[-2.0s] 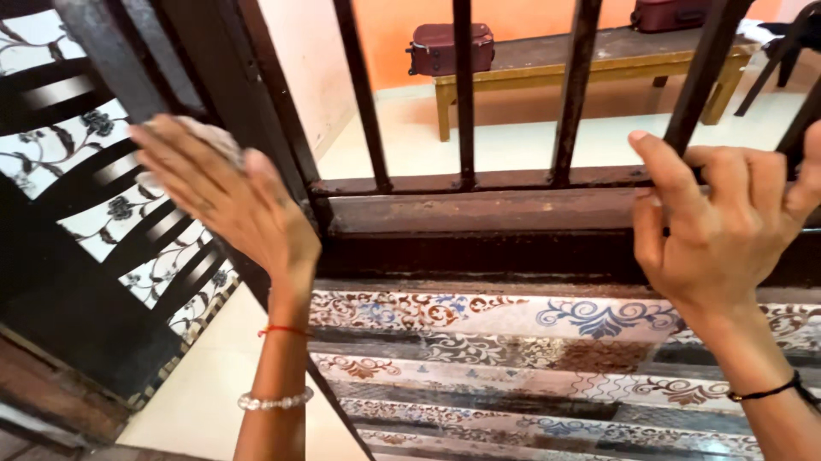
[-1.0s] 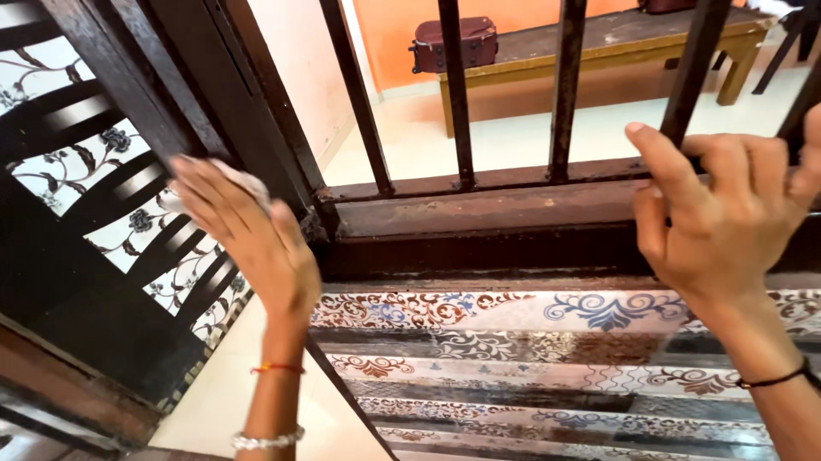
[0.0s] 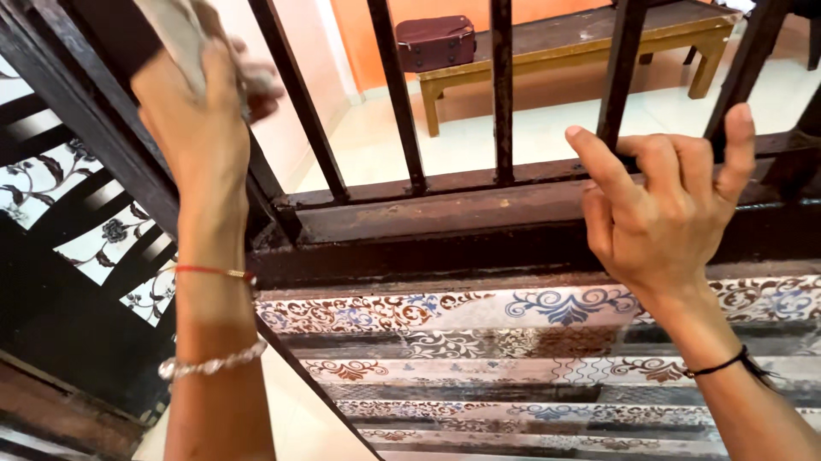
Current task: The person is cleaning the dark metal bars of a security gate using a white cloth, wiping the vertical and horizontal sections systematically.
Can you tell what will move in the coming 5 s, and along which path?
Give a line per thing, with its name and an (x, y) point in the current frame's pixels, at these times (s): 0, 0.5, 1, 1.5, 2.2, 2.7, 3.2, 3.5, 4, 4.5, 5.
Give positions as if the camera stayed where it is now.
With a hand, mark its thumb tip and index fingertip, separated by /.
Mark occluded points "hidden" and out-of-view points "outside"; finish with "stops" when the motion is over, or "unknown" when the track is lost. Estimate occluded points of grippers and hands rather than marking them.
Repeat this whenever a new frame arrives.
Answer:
white cleaning cloth: (192, 38) (258, 182) (174, 4) (237, 145) (145, 4) (185, 146) (276, 50) (315, 140) outside outside (506, 86)
left hand: (209, 38)/(236, 48) (208, 156)/(287, 161) outside/(171, 8) (258, 126)/(275, 167) outside/(195, 34) (198, 133)/(216, 135) (295, 64)/(287, 55) (323, 135)/(303, 126) (394, 4)/outside outside (523, 107)/(492, 103)
right hand: (604, 164)/(575, 131) (601, 182)/(575, 144) (603, 178)/(572, 136) (607, 177)/(573, 136) (601, 177)/(569, 141) (594, 184)/(571, 146) (598, 176)/(572, 141) (599, 180)/(568, 141) (597, 176)/(570, 142) (598, 185)/(569, 143) (594, 187)/(573, 143)

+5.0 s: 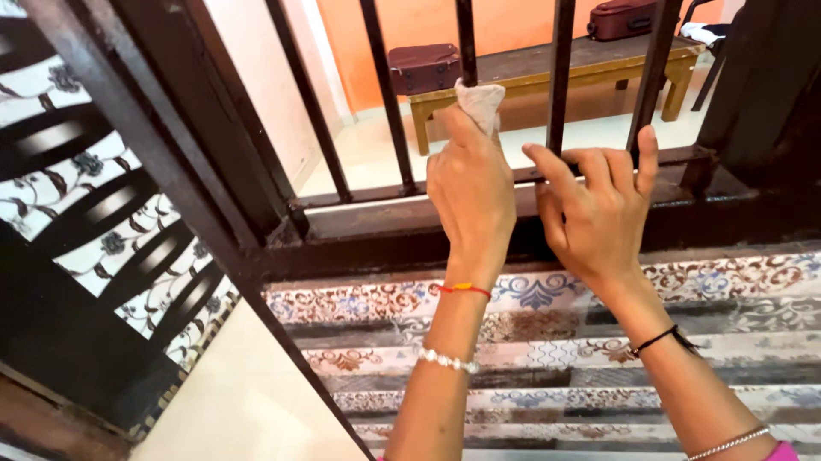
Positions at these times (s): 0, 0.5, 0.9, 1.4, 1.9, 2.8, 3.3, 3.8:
white cleaning cloth: (480, 105) (475, 136) (474, 174) (596, 46) outside outside (698, 48) hidden
left hand: (493, 121)/(469, 118) (503, 198)/(464, 136) (445, 239)/(419, 203) (486, 224)/(430, 211) (492, 228)/(427, 225) (492, 226)/(429, 219) stops
right hand: (549, 183)/(531, 148) (485, 182)/(482, 156) (494, 205)/(495, 178) (627, 75)/(646, 42) outside (671, 0)/(698, 6) (727, 46)/(739, 34) (741, 70)/(756, 56)

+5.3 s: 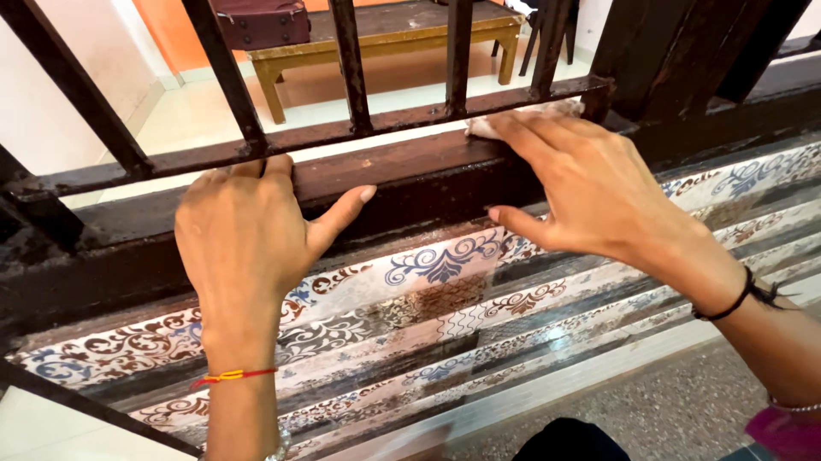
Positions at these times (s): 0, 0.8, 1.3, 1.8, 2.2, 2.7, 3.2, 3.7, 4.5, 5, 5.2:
white cleaning cloth: (520, 118) hidden hidden hidden (465, 125) (463, 138) (365, 172) (499, 112) (366, 147) (345, 152) (336, 155)
left hand: (366, 192)/(274, 190) (337, 166)/(274, 191) (315, 167)/(273, 189) (300, 162)/(276, 178) (292, 162)/(278, 177) (290, 170)/(280, 175) (285, 166)/(274, 174) (284, 165)/(274, 175) (282, 164)/(273, 171) (275, 166)/(270, 166) (281, 165)/(269, 168)
right hand: (499, 208)/(502, 110) (454, 205)/(474, 122) (422, 230)/(443, 130) (378, 226)/(388, 144) (451, 200)/(456, 122) (447, 236)/(440, 151) (320, 287)/(347, 173) (471, 193)/(519, 113) (298, 268)/(314, 150) (378, 241)/(425, 145) (306, 292)/(307, 165)

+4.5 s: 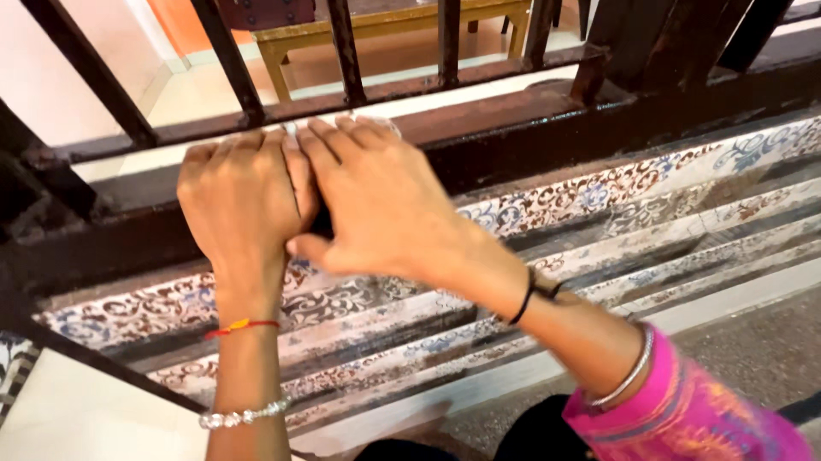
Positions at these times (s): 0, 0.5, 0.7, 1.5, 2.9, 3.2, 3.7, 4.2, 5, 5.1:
white cleaning cloth: (366, 123) (345, 128) (336, 130) (508, 94) (331, 189) outside (276, 192) (387, 114) (143, 173) (109, 181)
left hand: (282, 140)/(275, 148) (275, 142)/(271, 143) (282, 142)/(270, 145) (280, 141)/(277, 143) (297, 134)/(295, 141) (333, 157)/(285, 140) (296, 133)/(304, 146) (348, 219)/(260, 87) (242, 219)/(96, 156) (235, 198)/(118, 146)
right hand: (299, 243)/(314, 126) (378, 217)/(425, 124) (307, 265)/(307, 141) (482, 187)/(503, 87) (391, 285)/(329, 215) (139, 363)/(106, 275) (319, 293)/(264, 219) (405, 223)/(396, 115) (210, 278)/(130, 173) (234, 272)/(144, 172)

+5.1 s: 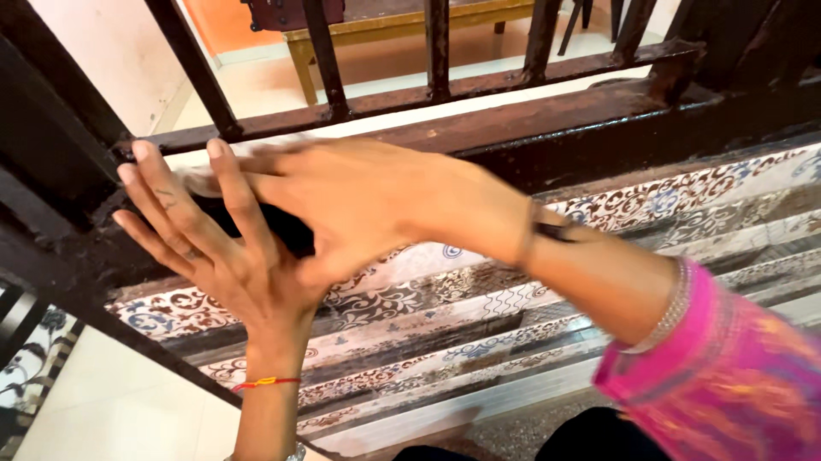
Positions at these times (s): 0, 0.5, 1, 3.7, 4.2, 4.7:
white cleaning cloth: (199, 177) (556, 88) (483, 111) hidden (414, 38) (377, 69)
left hand: (312, 195)/(206, 143) (322, 188)/(205, 133) (255, 182)/(202, 161) (231, 163)/(223, 156) (223, 159)/(211, 142) (230, 153)/(213, 134)
right hand: (309, 268)/(226, 169) (601, 192)/(567, 86) (529, 212)/(461, 104) unknown

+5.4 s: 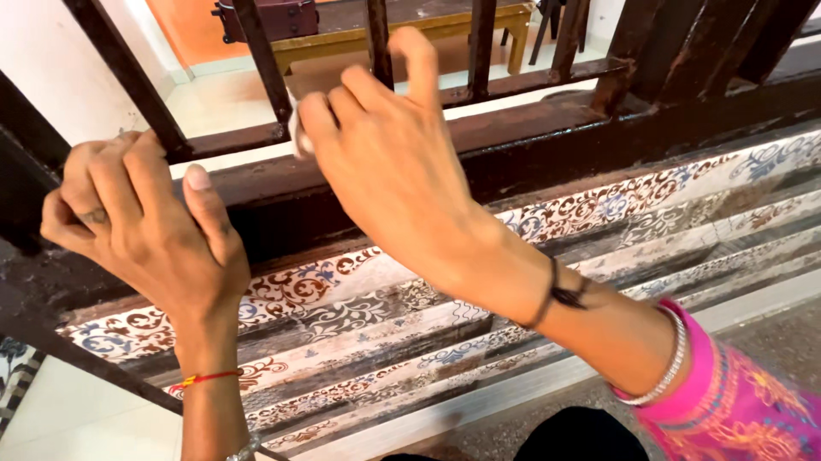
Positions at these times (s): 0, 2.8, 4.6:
white cleaning cloth: (299, 128) (487, 112) hidden
left hand: (182, 186)/(172, 164) (190, 200)/(166, 167) (193, 209)/(172, 192)
right hand: (329, 132)/(332, 118) (506, 125)/(517, 81) outside

